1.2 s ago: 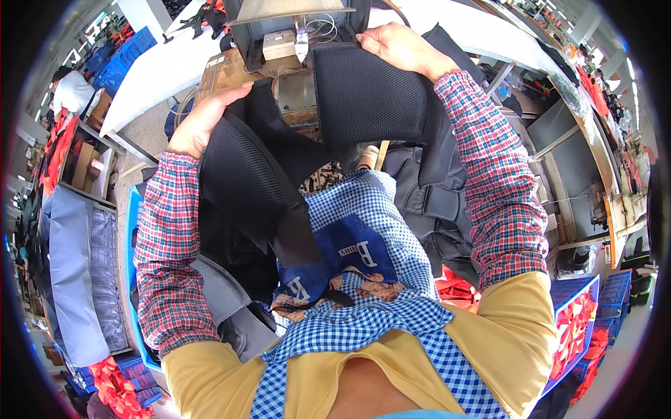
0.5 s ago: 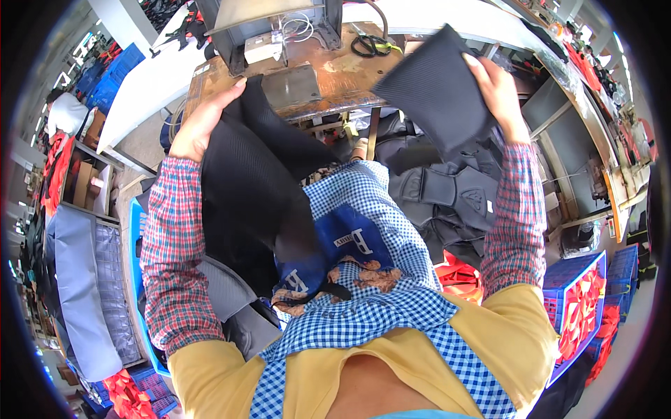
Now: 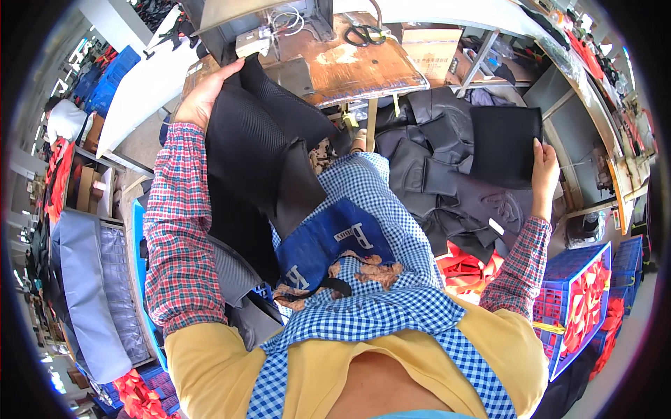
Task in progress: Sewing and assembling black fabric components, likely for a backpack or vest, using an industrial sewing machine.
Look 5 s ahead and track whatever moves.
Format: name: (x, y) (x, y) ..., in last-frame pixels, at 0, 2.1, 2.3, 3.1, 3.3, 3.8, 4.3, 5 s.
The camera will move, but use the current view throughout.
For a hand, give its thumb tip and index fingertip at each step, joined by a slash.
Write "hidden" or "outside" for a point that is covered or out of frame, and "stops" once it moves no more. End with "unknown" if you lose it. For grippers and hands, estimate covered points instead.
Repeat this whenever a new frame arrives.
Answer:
black mesh fabric panel: (505, 147) (585, 292) stops
black padded mesh vest panel: (262, 147) (318, 201) (407, 198) (527, 156) (543, 166) (440, 234) (396, 166) (345, 87)
black padded mesh vest panel: hidden hidden hidden (355, 275) (390, 251) (341, 257) (263, 219) (258, 150)
left hand: (240, 61)/(242, 61) (261, 237)/(263, 219) (278, 251)/(275, 241) (386, 240)/(395, 217) (432, 171)/(432, 174) (393, 189)/(395, 188) (270, 116)/(270, 114) (244, 66)/(252, 71)
right hand: (536, 141)/(539, 147) (407, 174)/(421, 157) (466, 142)/(479, 121) (476, 206)/(484, 190) (478, 210)/(491, 188) (407, 187)/(391, 181) (348, 101)/(363, 105) (305, 48)/(310, 49)

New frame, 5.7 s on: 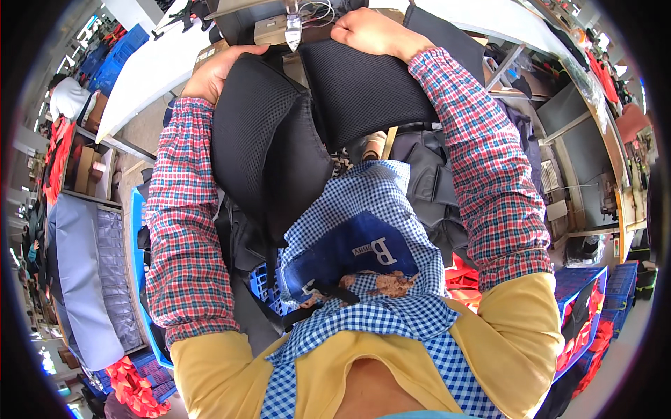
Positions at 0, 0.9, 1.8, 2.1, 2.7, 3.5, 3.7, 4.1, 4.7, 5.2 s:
black padded mesh vest panel: (372, 89) (376, 93) (472, 224) (472, 224) hidden hidden hidden hidden hidden hidden
black padded mesh vest panel: (267, 145) (259, 148) (326, 231) (393, 226) (471, 236) (509, 213) (500, 231) (429, 229) (381, 118) (369, 92)
black padded mesh vest panel: hidden hidden hidden (274, 284) (363, 292) (380, 273) (390, 282) (317, 251) (259, 150) (262, 129)
left hand: (254, 58)/(264, 46) (251, 52)/(262, 47) (356, 109)/(360, 88) (364, 202)/(362, 170) (384, 252)/(355, 243) (444, 205)/(427, 203) (441, 221)/(419, 217) (328, 174)/(298, 183) (267, 60)/(246, 76) (266, 42)/(251, 55)
right hand: (334, 32)/(341, 36) (343, 31)/(349, 35) (448, 97)/(441, 64) (481, 133)/(473, 106) (507, 173)/(508, 146) (534, 169)/(517, 152) (457, 203)/(442, 204) (397, 153)/(412, 164) (330, 50)/(346, 54) (322, 32)/(336, 35)

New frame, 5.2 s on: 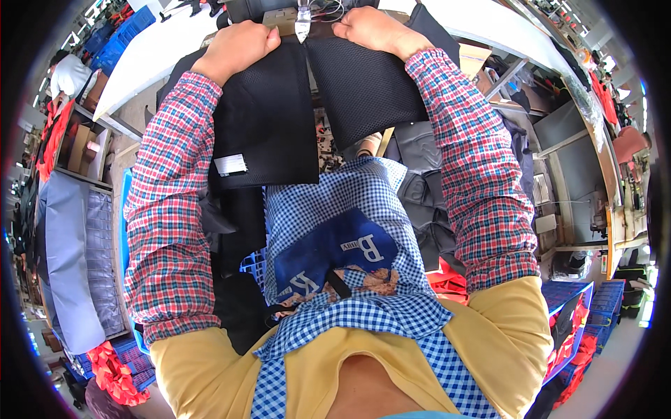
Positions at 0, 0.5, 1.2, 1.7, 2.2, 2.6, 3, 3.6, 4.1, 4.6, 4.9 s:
black padded mesh vest panel: (372, 89) (371, 83) (371, 82) (377, 75) (459, 215) hidden hidden hidden hidden hidden hidden
black padded mesh vest panel: (262, 117) (260, 112) (263, 109) (234, 124) (260, 229) (417, 221) (526, 239) (471, 237) (502, 197) (445, 271) (435, 240)
black padded mesh vest panel: hidden hidden hidden hidden hidden hidden (317, 320) (328, 282) (345, 277) (334, 291) (302, 260)
left hand: (276, 31)/(258, 43) (277, 26)/(260, 36) (276, 24)/(258, 32) (235, 34)/(222, 43) (231, 131)/(219, 145) (354, 242)/(359, 198) (433, 297)/(426, 278) (399, 259)/(407, 238) (411, 245)/(423, 214) (375, 265)/(391, 250) (335, 230)/(347, 197)
right hand: (332, 27)/(345, 32) (337, 21)/(350, 27) (342, 17)/(356, 24) (349, 15)/(365, 22) (427, 156)/(417, 116) (524, 228)/(523, 204) (564, 213)/(581, 163) (486, 227)/(495, 199) (492, 228)/(508, 212) (404, 229)/(393, 217) (410, 161)/(418, 168)

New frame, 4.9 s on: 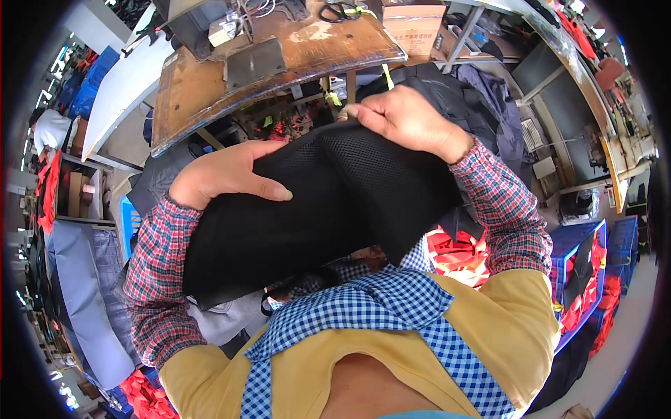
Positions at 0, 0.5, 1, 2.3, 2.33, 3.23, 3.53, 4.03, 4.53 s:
black padded mesh vest panel: (404, 189) (346, 105) (323, 70) (315, 58) (315, 58) (317, 47) (318, 50) (396, 34) (403, 170)
black padded mesh vest panel: (267, 230) (214, 184) (214, 149) (220, 134) (220, 134) (215, 134) (216, 134) (210, 142) (246, 207)
black padded vest panel: hidden (191, 247) (191, 247) (191, 247) (191, 247) (191, 247) (191, 247) (191, 247) (179, 307)
left hand: (288, 194)/(301, 164) (204, 123)/(212, 114) (203, 87)/(208, 84) (196, 73)/(202, 68) (196, 72)/(201, 68) (197, 71)/(201, 69) (201, 67)/(202, 64) (197, 83)/(206, 80) (245, 175)/(243, 167)
right hand: (354, 116)/(370, 122) (295, 54)/(322, 58) (273, 27)/(288, 32) (273, 12)/(293, 13) (274, 12)/(294, 13) (281, 4)/(299, 6) (281, 6)/(303, 11) outside (336, 80)/(342, 61)

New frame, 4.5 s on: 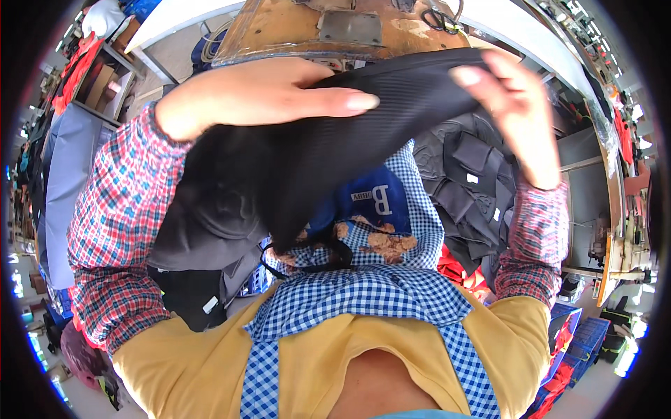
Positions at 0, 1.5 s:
black padded mesh vest panel: (325, 141) (417, 123)
black padded vest panel: (204, 215) (238, 116)
left hand: (358, 107)/(331, 106) (309, 56)/(332, 45)
right hand: (461, 76)/(463, 65) (401, 43)/(412, 50)

